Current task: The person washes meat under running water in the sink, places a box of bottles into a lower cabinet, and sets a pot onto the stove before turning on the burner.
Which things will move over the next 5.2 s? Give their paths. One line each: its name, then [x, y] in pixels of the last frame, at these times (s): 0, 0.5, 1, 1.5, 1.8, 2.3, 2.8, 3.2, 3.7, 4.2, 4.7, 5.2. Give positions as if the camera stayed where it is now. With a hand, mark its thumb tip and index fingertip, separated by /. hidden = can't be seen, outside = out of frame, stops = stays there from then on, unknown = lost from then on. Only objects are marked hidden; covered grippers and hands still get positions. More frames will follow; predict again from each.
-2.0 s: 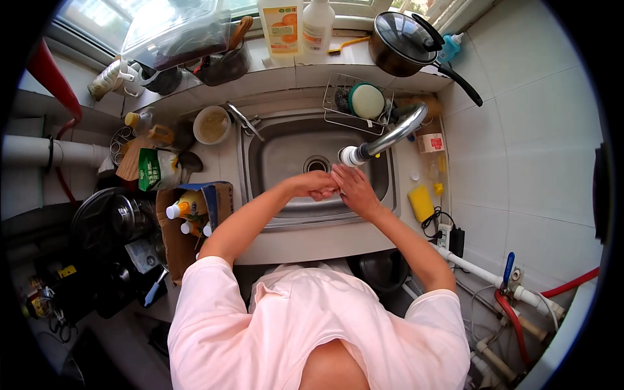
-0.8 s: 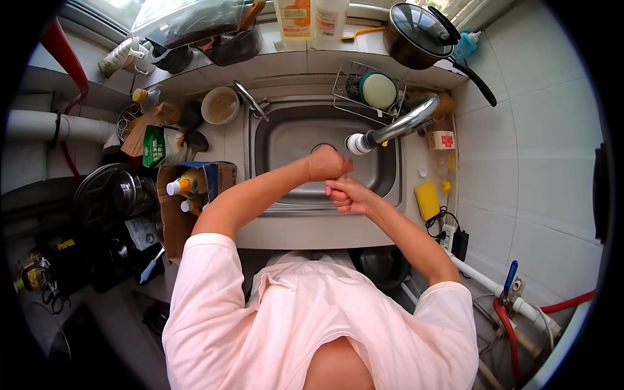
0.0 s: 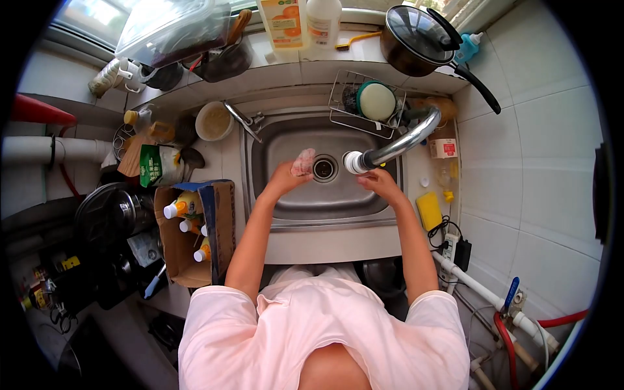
small pink cloth: [304, 163] [316, 172] [333, 184] [419, 236] stops
metal sink strainer: [324, 169] [324, 169] [324, 169] [324, 169] [324, 167] [324, 168] [318, 185] [321, 167] stops
left hand: [307, 179]/[306, 171] [319, 176]/[315, 174] [337, 197]/[342, 183] [322, 187]/[324, 183] [323, 180]/[324, 178] [327, 181]/[325, 179] [320, 199]/[321, 196] [320, 178]/[321, 179] [335, 187]/[336, 194] [321, 232]/[323, 220] [173, 274]/[158, 267] [167, 253]/[165, 247]
right hand: [361, 181]/[358, 172] [352, 182]/[350, 175] [340, 198]/[343, 189] [417, 239]/[427, 230] [406, 239]/[419, 227] [348, 199]/[353, 191] [344, 189]/[341, 187] [351, 197]/[351, 193] [371, 185]/[366, 180] [335, 192]/[328, 189] [265, 244]/[265, 232] [215, 237]/[219, 234]

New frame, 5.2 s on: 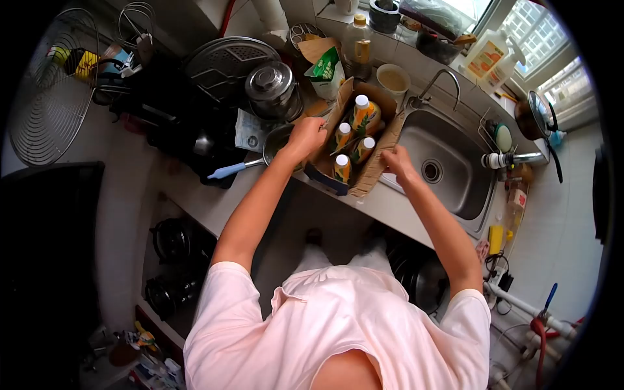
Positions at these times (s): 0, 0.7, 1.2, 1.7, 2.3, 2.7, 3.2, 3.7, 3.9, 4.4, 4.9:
cardboard box of bottles: [355, 139] [371, 151] [371, 151] [371, 151] [371, 151] [371, 151] [371, 151] [368, 148] [362, 190] [328, 263] [320, 226]
blue cabinet door: [263, 224] [263, 224] [259, 212] [276, 230] [276, 256] stops
left hand: [327, 132]/[322, 128] [273, 190]/[273, 187] [263, 184]/[264, 179] [287, 215]/[292, 213] [282, 276]/[285, 277] [284, 277]/[284, 280] [296, 200]/[292, 185] [336, 155]/[333, 150] [319, 218]/[313, 220] [309, 280]/[309, 282] [306, 236]/[306, 237]
right hand: [383, 151]/[381, 153] [409, 184]/[407, 177] [387, 251]/[385, 245] [385, 259]/[382, 254] [400, 222]/[397, 213] [391, 199]/[395, 186] [378, 183]/[379, 180] [388, 179]/[386, 178] [394, 225]/[392, 221] [352, 274]/[355, 272] [337, 232]/[336, 231]

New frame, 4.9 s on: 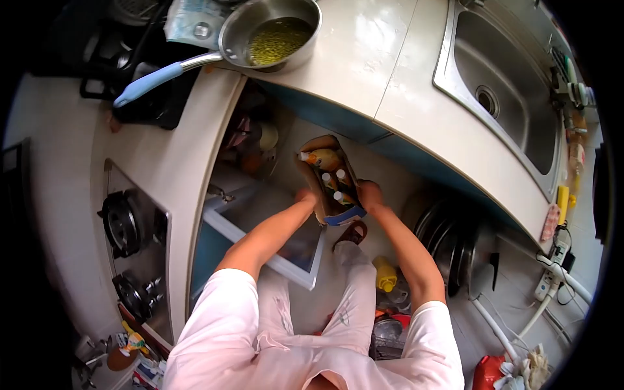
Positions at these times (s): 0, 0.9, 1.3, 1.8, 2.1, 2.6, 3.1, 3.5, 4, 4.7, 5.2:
cardboard box of bottles: [331, 179] [341, 168] [340, 168] [340, 168] [339, 168] [331, 168] [296, 157] [272, 128] [270, 114] [269, 110] [267, 115]
left hand: [312, 195]/[311, 197] [266, 155]/[262, 151] [260, 158]/[256, 156] [253, 170]/[243, 165] [311, 188]/[298, 184] [327, 188]/[322, 187] [293, 171]/[292, 174] [267, 137]/[264, 141] [263, 125]/[256, 121] [268, 137]/[261, 135] [278, 149]/[275, 149]
right hand: [360, 187]/[359, 186] [363, 177]/[367, 172] [361, 183]/[367, 175] [366, 184]/[374, 175] [360, 179]/[366, 173] [352, 182]/[352, 182] [321, 157]/[322, 157] [298, 131]/[297, 131] [294, 135]/[300, 136] [264, 120]/[264, 115] [285, 146]/[291, 140]

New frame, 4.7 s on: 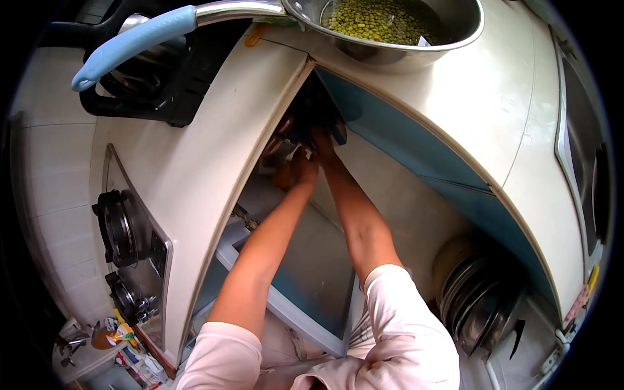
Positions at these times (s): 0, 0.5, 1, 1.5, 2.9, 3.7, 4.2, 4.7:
left hand: [315, 152]/[306, 147] [327, 170]/[322, 168] [333, 222]/[325, 209] [335, 154]/[334, 161] [321, 128]/[320, 122] [324, 126]/[321, 116] [363, 184]/[348, 160] [328, 305]/[346, 293]
right hand: [312, 126]/[311, 119] [340, 171]/[345, 162] [359, 260]/[363, 252] [372, 156]/[369, 157] [334, 126]/[332, 123] [329, 136]/[332, 129] [404, 242]/[400, 232] [466, 283]/[455, 270]

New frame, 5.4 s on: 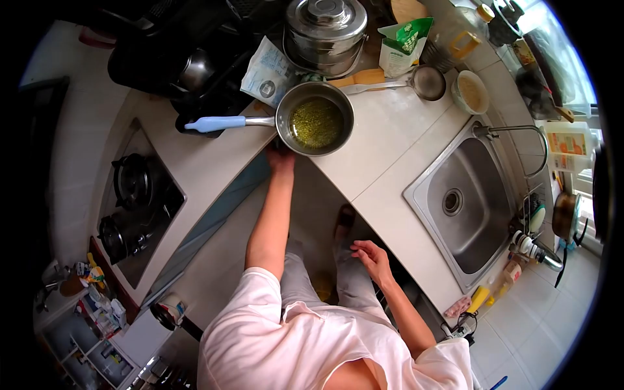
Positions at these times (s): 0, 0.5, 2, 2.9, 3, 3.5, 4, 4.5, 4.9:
blue cabinet door: [249, 180] [248, 181] [257, 163] stops
left hand: [267, 135]/[275, 126] [263, 130]/[273, 120] [373, 263]/[373, 250] [217, 275]/[217, 268] [231, 279]/[231, 272] [252, 355]/[254, 352] outside outside outside
right hand: [361, 252]/[356, 243] [367, 248]/[363, 240] [439, 234]/[443, 223] [291, 307]/[297, 304] [292, 321]/[299, 319] [247, 355]/[250, 354] outside outside outside

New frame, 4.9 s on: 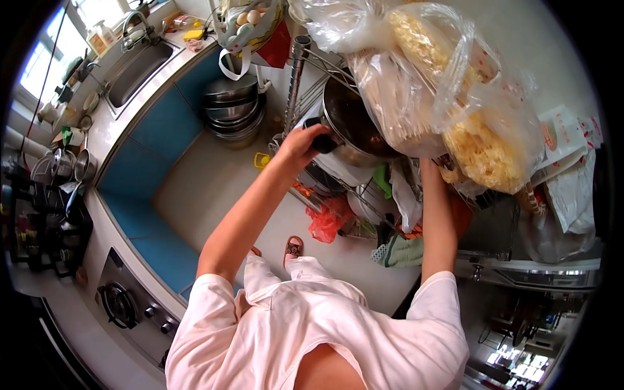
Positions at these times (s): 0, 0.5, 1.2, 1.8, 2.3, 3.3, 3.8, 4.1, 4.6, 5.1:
large steel pot with glass lid: [361, 119] [362, 138] [209, 217] [99, 293] [98, 315] [104, 316] [113, 317] [113, 318] [118, 319] [96, 317]
left hand: [325, 126]/[329, 129] [313, 161]/[315, 156] [176, 287]/[176, 279] [116, 342]/[114, 337] [117, 348]/[118, 345] [118, 349]/[123, 351] [129, 353]/[138, 358] [130, 354]/[136, 357] [137, 356]/[141, 357] [110, 352]/[111, 359]
right hand: [429, 118]/[428, 115] [431, 128]/[430, 125] [236, 170]/[231, 154] [69, 258]/[70, 255] [70, 284]/[71, 284] [55, 253]/[55, 252] [53, 238]/[56, 235] [53, 232]/[54, 231] [56, 236]/[57, 232] [62, 249]/[60, 246]

